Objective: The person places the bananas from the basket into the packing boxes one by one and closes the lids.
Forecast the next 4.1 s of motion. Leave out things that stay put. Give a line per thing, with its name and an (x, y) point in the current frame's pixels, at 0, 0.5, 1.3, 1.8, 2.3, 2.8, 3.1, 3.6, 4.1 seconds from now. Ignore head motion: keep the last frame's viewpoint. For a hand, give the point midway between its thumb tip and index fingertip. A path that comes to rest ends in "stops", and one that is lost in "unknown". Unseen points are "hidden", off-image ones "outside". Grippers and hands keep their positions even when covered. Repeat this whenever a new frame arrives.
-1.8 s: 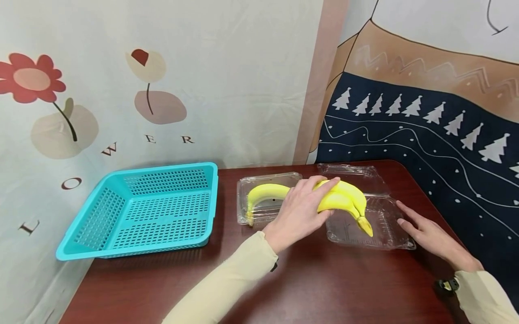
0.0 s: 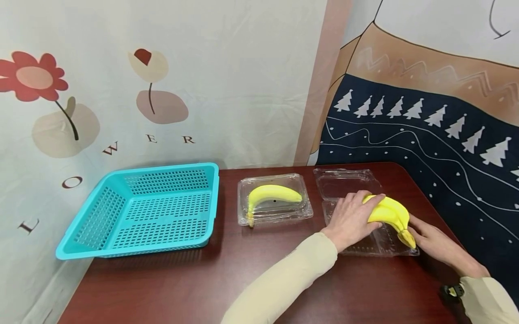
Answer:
bunch of yellow bananas: (386, 212) (380, 216) (374, 221) stops
clear plastic clamshell box: (365, 221) (365, 223) (365, 223) (371, 224) (371, 224) (371, 224) (371, 223) (372, 216) (377, 216)
left hand: (377, 212) (372, 216) (366, 219) (346, 214) (333, 205) (326, 200) (325, 198) (328, 190) (334, 190)
right hand: (395, 221) (394, 217) (393, 217) (398, 218) (394, 199) (382, 191) (378, 190) (391, 179) (404, 181)

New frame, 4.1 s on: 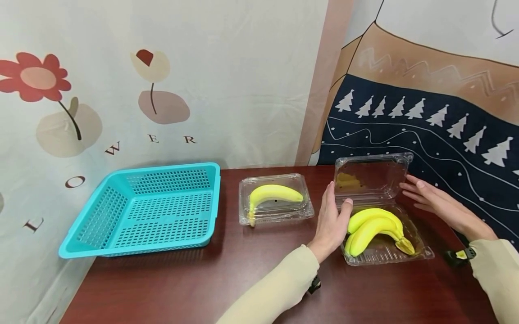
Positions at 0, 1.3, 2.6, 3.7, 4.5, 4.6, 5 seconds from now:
clear plastic clamshell box: (378, 216) (382, 227) (379, 230) (374, 225) stops
left hand: (335, 190) (338, 213) (341, 236) (332, 235) stops
right hand: (405, 181) (423, 197) unknown

